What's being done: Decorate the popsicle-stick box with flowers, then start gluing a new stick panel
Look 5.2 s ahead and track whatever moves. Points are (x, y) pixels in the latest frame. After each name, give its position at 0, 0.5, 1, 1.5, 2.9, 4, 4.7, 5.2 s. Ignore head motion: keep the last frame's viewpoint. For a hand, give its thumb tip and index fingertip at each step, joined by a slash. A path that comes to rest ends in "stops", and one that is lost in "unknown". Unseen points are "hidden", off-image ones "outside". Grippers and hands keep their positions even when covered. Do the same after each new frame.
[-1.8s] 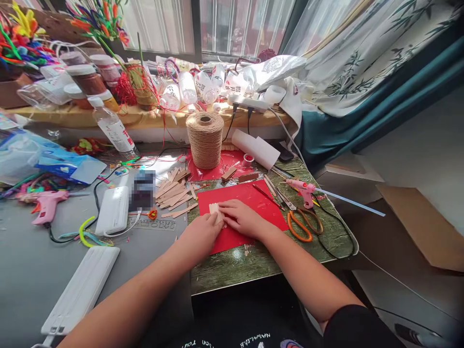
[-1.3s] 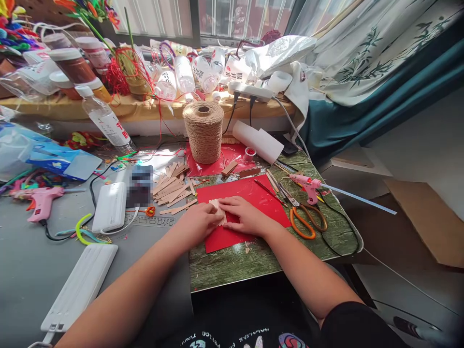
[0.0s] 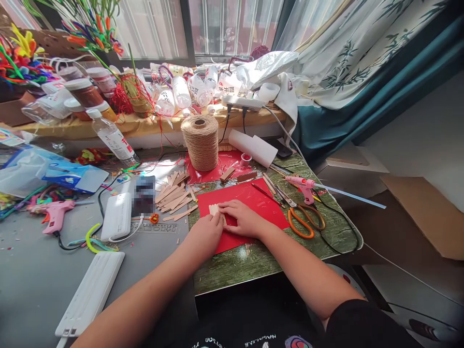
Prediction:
pink hot glue gun: (303, 186) (303, 186) (305, 186) hidden (266, 199) stops
wooden popsicle stick: hidden hidden hidden hidden hidden hidden (180, 189) (203, 184)
right hand: (224, 228)/(218, 213) (267, 223)/(261, 213) (310, 193)/(312, 188) unknown

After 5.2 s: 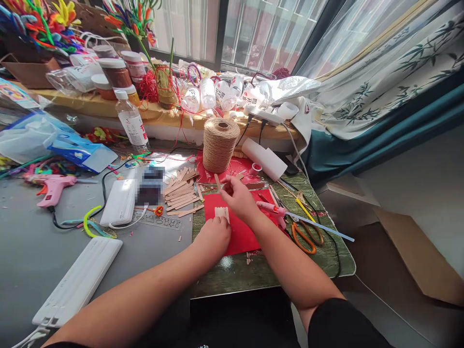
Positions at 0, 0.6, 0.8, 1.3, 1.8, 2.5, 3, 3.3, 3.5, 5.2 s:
wooden popsicle stick: (218, 184) (235, 219) (232, 217) (233, 215) (232, 216) (233, 215) (231, 213) (228, 212) (227, 214) hidden
left hand: (225, 235)/(226, 228) (226, 234)/(227, 227) (226, 234)/(227, 226) (226, 233)/(230, 221) (226, 234)/(229, 223) (227, 233)/(233, 220) (225, 236)/(232, 220) (222, 234)/(228, 220) (221, 233)/(227, 220) (218, 232)/(221, 225)
right hand: (220, 192)/(218, 189) (240, 223)/(234, 217) (237, 224)/(231, 217) (237, 225)/(231, 216) (235, 228)/(230, 214) (238, 229)/(231, 214) (236, 228)/(229, 215) (234, 228)/(226, 213) (233, 228)/(228, 212) (199, 209)/(198, 207)

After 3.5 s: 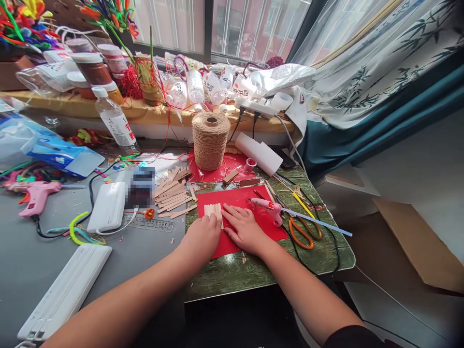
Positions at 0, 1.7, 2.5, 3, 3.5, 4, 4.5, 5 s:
wooden popsicle stick: hidden (180, 213) (225, 207) (221, 208) stops
right hand: (226, 228)/(221, 211) (190, 210)/(189, 208) (228, 212)/(222, 207) (223, 218)/(218, 211) (222, 221)/(216, 209) stops

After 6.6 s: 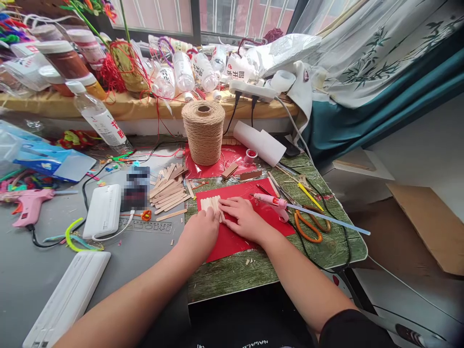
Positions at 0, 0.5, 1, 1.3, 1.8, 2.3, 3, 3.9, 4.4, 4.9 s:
wooden popsicle stick: (220, 206) (220, 202) (203, 188) (169, 197) hidden hidden hidden hidden hidden hidden
wooden popsicle stick: hidden hidden hidden hidden (164, 203) (220, 207) (217, 207) (219, 206) (218, 204) hidden
left hand: (215, 226)/(218, 212) (213, 227)/(216, 214) (212, 230)/(214, 222) (209, 233)/(214, 223) (211, 231)/(214, 221) (212, 228)/(215, 218) (215, 226)/(217, 215) (215, 226)/(217, 214) (213, 227)/(218, 211) (213, 228)/(218, 210)
right hand: (225, 220)/(217, 207) (233, 208)/(225, 204) (207, 194)/(203, 195) (174, 197)/(173, 199) (175, 196)/(174, 200) (227, 218)/(221, 214) (225, 221)/(216, 213) (225, 222)/(215, 211) (225, 223)/(215, 209) (213, 203)/(205, 203)

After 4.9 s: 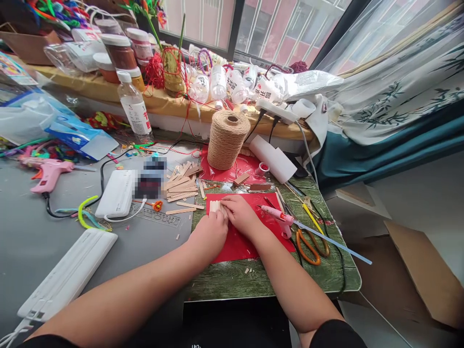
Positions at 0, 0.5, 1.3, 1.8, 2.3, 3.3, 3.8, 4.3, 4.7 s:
left hand: (221, 230)/(227, 213) (221, 230)/(226, 217) (218, 225)/(226, 216) (219, 230)/(223, 219) stops
right hand: (224, 206)/(216, 204) (219, 209)/(211, 204) (217, 202)/(213, 203) (233, 228)/(222, 216) (228, 225)/(222, 217) (230, 225)/(222, 217) (229, 227)/(220, 217) stops

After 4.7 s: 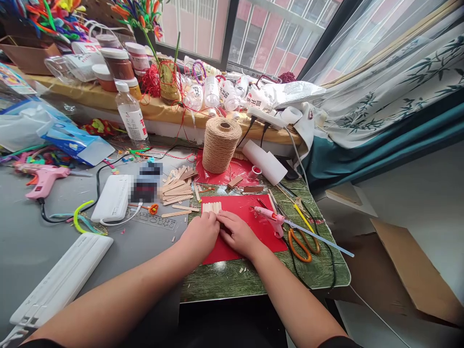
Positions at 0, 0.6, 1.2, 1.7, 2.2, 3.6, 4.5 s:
left hand: (212, 233)/(216, 224) (210, 227)/(216, 226) (209, 227)/(215, 225) (205, 232)/(216, 225) stops

